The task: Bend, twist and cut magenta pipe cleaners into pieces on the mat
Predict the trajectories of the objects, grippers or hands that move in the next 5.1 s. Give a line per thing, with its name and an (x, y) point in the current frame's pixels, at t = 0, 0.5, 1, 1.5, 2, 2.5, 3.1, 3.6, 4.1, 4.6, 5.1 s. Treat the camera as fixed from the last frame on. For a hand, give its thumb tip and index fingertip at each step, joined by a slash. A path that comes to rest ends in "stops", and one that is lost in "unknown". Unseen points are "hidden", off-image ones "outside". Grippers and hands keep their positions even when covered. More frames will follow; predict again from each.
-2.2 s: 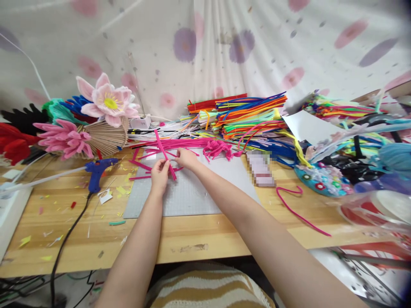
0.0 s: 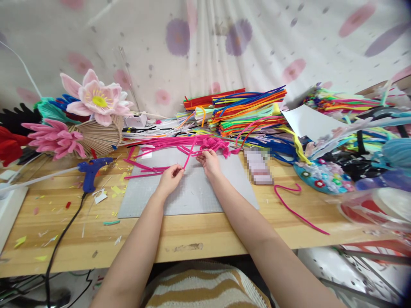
magenta pipe cleaner bundle: (186, 163) (187, 162) (188, 162) (183, 161) (185, 165) (179, 165) (177, 164) (173, 160) (169, 159) stops
left hand: (184, 171)/(184, 172) (184, 171)/(184, 173) (186, 173)/(185, 174) (180, 162)/(181, 162) (187, 166)/(186, 163) (184, 168)/(172, 163) (176, 159)/(177, 157) (170, 149)/(167, 154) (168, 145)/(167, 152) (159, 138)/(164, 144) (157, 140)/(160, 142)
right hand: (202, 152)/(206, 151) (202, 152)/(205, 151) (189, 159)/(189, 158) (187, 158)/(190, 160) (198, 152)/(200, 153) (186, 157)/(189, 159) (180, 168)/(177, 171) (182, 171)/(180, 164) (182, 164)/(186, 169) (175, 170)/(184, 175) (173, 173)/(176, 179)

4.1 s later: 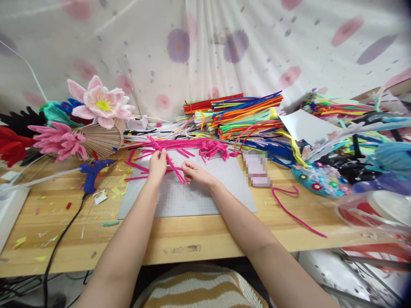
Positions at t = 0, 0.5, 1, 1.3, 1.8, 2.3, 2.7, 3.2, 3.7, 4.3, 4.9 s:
left hand: (168, 148)/(167, 155) (160, 141)/(164, 147) (158, 143)/(160, 145) (156, 142)/(157, 143) (170, 146)/(172, 149) (172, 148)/(173, 152) (176, 153)/(177, 155) (167, 161)/(167, 161) (172, 164)/(170, 163) stops
right hand: (181, 166)/(185, 171) (175, 172)/(183, 177) (172, 175)/(176, 181) (171, 174)/(174, 180) (179, 162)/(187, 169) (174, 165)/(175, 172) (176, 170)/(177, 172) (168, 177)/(173, 178) (170, 179)/(174, 182) (177, 170)/(180, 171) (172, 170)/(174, 174)

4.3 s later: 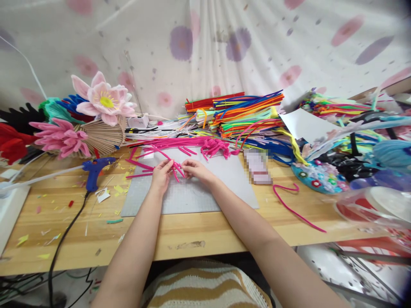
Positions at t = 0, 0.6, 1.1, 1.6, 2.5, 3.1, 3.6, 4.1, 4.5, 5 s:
magenta pipe cleaner bundle: (173, 163) (170, 162) (175, 158) (174, 156) (169, 144) (170, 151) (171, 151) (165, 156) (168, 161) (173, 163)
short magenta pipe cleaner piece: hidden hidden hidden hidden hidden hidden (190, 150) (190, 150) (190, 149) (184, 164)
left hand: (175, 162)/(173, 161) (174, 158)/(171, 162) (181, 155)/(178, 157) (168, 140)/(174, 143) (165, 128)/(164, 128) (162, 126)/(166, 129) (178, 153)/(179, 158) (168, 155)/(170, 157) (172, 160)/(173, 163) (179, 163)/(177, 165)
right hand: (180, 167)/(182, 169) (175, 167)/(176, 172) (177, 166)/(177, 172) (176, 167)/(173, 168) (171, 150)/(172, 159) (172, 161)/(172, 169) unknown

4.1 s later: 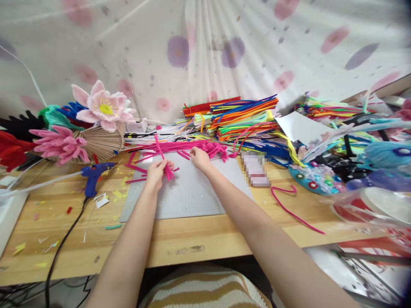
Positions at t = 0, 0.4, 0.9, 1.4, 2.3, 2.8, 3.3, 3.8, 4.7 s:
magenta pipe cleaner bundle: (164, 160) (167, 165) (172, 167) (176, 169) (180, 166) (181, 164) (179, 162) (178, 165) (181, 166)
short magenta pipe cleaner piece: (187, 153) (188, 153) (182, 169) (184, 165) (191, 171) hidden hidden hidden hidden
left hand: (167, 159)/(169, 162) (170, 164)/(172, 167) (177, 167)/(176, 169) (182, 169)/(181, 171) (184, 172)/(184, 174) (183, 169)/(183, 172) (184, 171)/(185, 172) (183, 173)/(186, 173) (188, 170)/(186, 170)
right hand: (190, 156)/(189, 156) (191, 155)/(190, 155) (187, 167)/(189, 168) (190, 163)/(190, 158) (179, 161)/(183, 163) (181, 160)/(185, 162) (185, 164)/(177, 166) (179, 167)/(177, 163) (181, 156)/(177, 152)

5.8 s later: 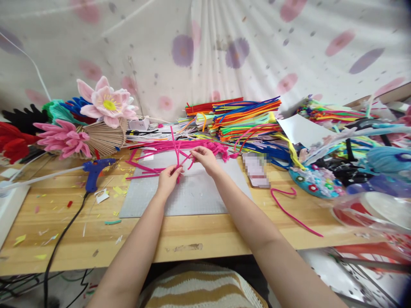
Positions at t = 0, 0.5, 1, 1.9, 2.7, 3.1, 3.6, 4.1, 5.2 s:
magenta pipe cleaner bundle: (179, 161) (182, 163) (180, 161) (184, 163) (188, 161) (187, 160) (178, 154) (174, 156) (168, 144)
left hand: (182, 168)/(183, 168) (186, 170)/(185, 170) (184, 171)/(185, 170) (186, 163)/(188, 165) (190, 164)/(193, 168) (192, 162)/(189, 164) (182, 152)/(178, 155) (172, 141)/(176, 145) (159, 122)/(162, 123)
right hand: (190, 152)/(192, 153) (182, 163)/(179, 163) (180, 168)/(175, 166) (180, 160)/(180, 162) (186, 154)/(187, 155) (185, 157)/(185, 158) (178, 160)/(182, 157) (174, 162)/(177, 170) (169, 149)/(169, 156)

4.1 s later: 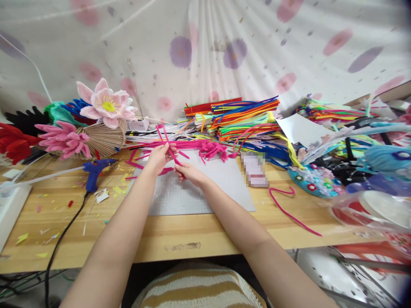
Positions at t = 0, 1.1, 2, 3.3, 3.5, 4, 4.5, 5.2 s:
magenta pipe cleaner bundle: (173, 156) (166, 145) (170, 155) (172, 154) (179, 152) (177, 155) (180, 158) (181, 156)
left hand: (171, 141)/(175, 145) (158, 123)/(161, 124) (161, 130)/(163, 131) (159, 126)/(163, 127) (168, 128)/(174, 136) (181, 154)/(181, 157) (182, 160)/(183, 161) (180, 161)/(177, 159)
right hand: (172, 163)/(176, 170) (167, 149)/(168, 157) (172, 156)/(171, 166) (176, 165)/(176, 174) (180, 159)/(179, 169) (175, 166)/(178, 173) (179, 150)/(186, 155) (184, 157)/(180, 156)

